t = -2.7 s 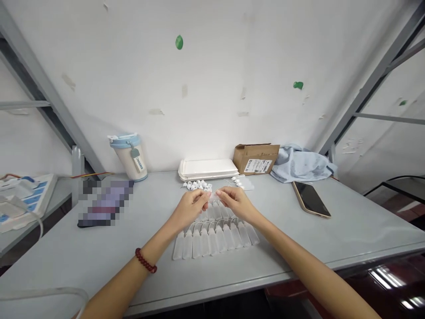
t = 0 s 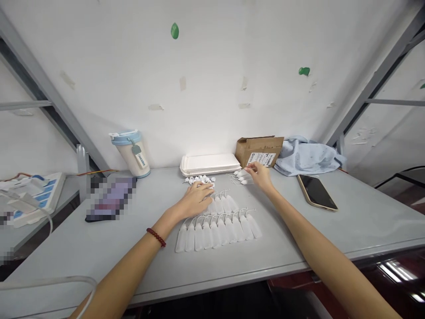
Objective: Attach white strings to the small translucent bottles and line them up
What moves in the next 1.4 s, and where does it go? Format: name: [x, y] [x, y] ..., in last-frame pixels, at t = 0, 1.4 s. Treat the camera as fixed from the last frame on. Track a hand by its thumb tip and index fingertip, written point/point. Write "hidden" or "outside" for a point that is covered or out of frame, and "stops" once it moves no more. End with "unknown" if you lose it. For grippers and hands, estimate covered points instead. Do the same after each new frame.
left hand: [211, 197]/[217, 195] [198, 192]/[206, 194]
right hand: [246, 168]/[247, 170] [235, 181]/[235, 183]

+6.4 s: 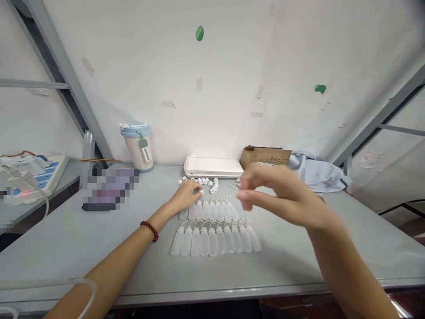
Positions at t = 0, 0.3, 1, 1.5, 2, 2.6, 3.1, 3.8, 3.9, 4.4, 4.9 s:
small translucent bottle: [232, 210] [233, 210] [232, 196] [224, 196] [222, 194] [221, 193] [219, 196] [221, 193] stops
small white bottle cap: [201, 191] [202, 187] [212, 194] [214, 194] [214, 191] [214, 191] [212, 194] [214, 192] stops
left hand: [201, 191]/[202, 192] [202, 188]/[204, 186] [213, 196]/[214, 194] [215, 195]/[217, 192] [214, 193]/[217, 190] [217, 194]/[216, 195] [215, 193]/[214, 200] [216, 192]/[216, 196] [216, 193]/[215, 200] [216, 191]/[215, 199] [218, 191]/[219, 193]
right hand: [249, 214]/[250, 217] [234, 212]/[241, 211] [233, 200]/[238, 200] [221, 201]/[222, 196] [220, 200]/[225, 201] [224, 189]/[219, 193] [223, 191]/[222, 199] [224, 187]/[232, 202] [225, 187]/[232, 202] [225, 186]/[234, 201] [227, 184]/[233, 202]

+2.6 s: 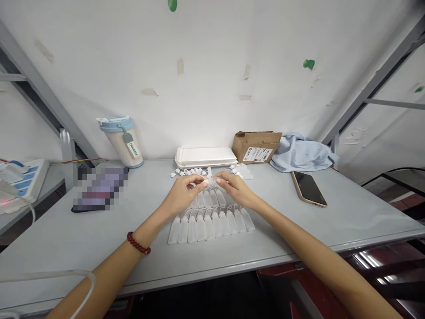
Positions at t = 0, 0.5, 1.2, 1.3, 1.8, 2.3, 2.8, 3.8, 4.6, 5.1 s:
left hand: [209, 183]/[209, 185] [207, 183]/[207, 190] [207, 182]/[209, 185] [208, 182]/[208, 189] [208, 180]/[208, 188] [209, 180]/[211, 182] [210, 183]/[210, 187] [211, 180]/[210, 193] [209, 185]/[206, 193] [208, 190]/[207, 196]
right hand: [216, 178]/[212, 183] [215, 180]/[215, 188] [216, 176]/[225, 190] [216, 176]/[225, 190] [217, 174]/[226, 189] [218, 173]/[225, 189] [217, 175]/[226, 188] [218, 173]/[226, 187] [214, 187]/[210, 183] [217, 186]/[215, 188]

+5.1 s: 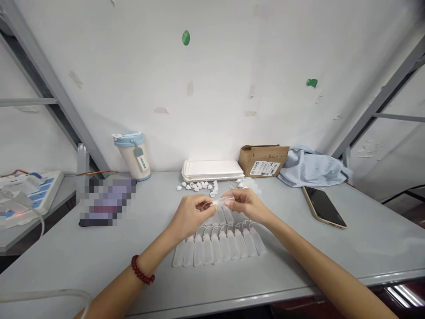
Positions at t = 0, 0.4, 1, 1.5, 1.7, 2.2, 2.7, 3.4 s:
small translucent bottle: [224, 201] [226, 202] [255, 189] [259, 194] [260, 195] [261, 196] stops
small white bottle cap: [215, 203] [216, 203] [246, 190] [251, 196] [252, 195] [251, 195] stops
left hand: [216, 206]/[215, 213] [217, 207]/[217, 211] [204, 199]/[208, 201] [195, 194]/[198, 193] [192, 192]/[196, 192] [192, 192]/[195, 187] [208, 193]/[216, 189] [213, 192]/[217, 188]
right hand: [224, 202]/[222, 204] [224, 203]/[222, 206] [253, 189]/[251, 189] [260, 198]/[259, 194] [260, 197]/[260, 192] [255, 191]/[260, 186] [258, 191]/[261, 191] [258, 198]/[255, 196]

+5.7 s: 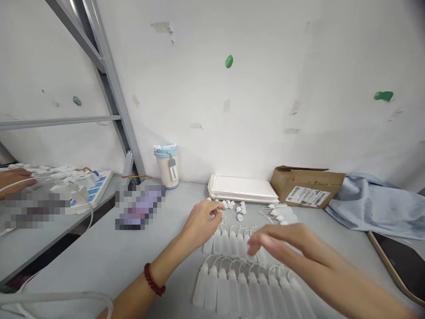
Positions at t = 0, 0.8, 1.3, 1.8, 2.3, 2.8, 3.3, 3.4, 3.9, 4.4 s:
small translucent bottle: [262, 254] [259, 246] [262, 238] [258, 223] [253, 229] [249, 230] [251, 232] stops
small white bottle cap: hidden [220, 209] [221, 207] [237, 219] [240, 223] [239, 228] [238, 230] [239, 229] [243, 230] [239, 230]
left hand: [219, 211]/[227, 209] [219, 210]/[221, 214] [219, 208]/[222, 213] [242, 220]/[239, 216] [244, 226]/[244, 223] [242, 228]/[227, 243] [246, 236]/[244, 229] [246, 236]/[244, 230] [246, 229]/[233, 243] [248, 239]/[238, 231]
right hand: [261, 240]/[259, 254] [259, 242]/[268, 251] [264, 238]/[274, 247] [257, 228]/[262, 227] [256, 230]/[256, 231] [252, 234]/[246, 226] [254, 233]/[247, 227] [254, 233]/[247, 227] [257, 233]/[249, 229] [254, 232]/[246, 230]

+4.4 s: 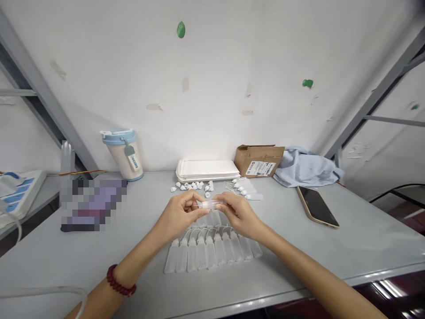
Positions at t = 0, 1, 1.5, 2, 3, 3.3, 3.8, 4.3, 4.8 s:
left hand: [212, 210]/[205, 206] [210, 206]/[205, 206] [209, 202]/[203, 216] [208, 203]/[208, 203] [209, 198]/[205, 216] [208, 197]/[204, 216] [212, 204]/[212, 204] [211, 198]/[204, 219] [214, 207]/[213, 217]
right hand: [217, 203]/[212, 204] [220, 203]/[214, 205] [219, 203]/[213, 205] [220, 198]/[217, 207] [217, 204]/[214, 200] [219, 204]/[216, 200] [220, 198]/[218, 207] [220, 200]/[217, 205] [221, 198]/[227, 211]

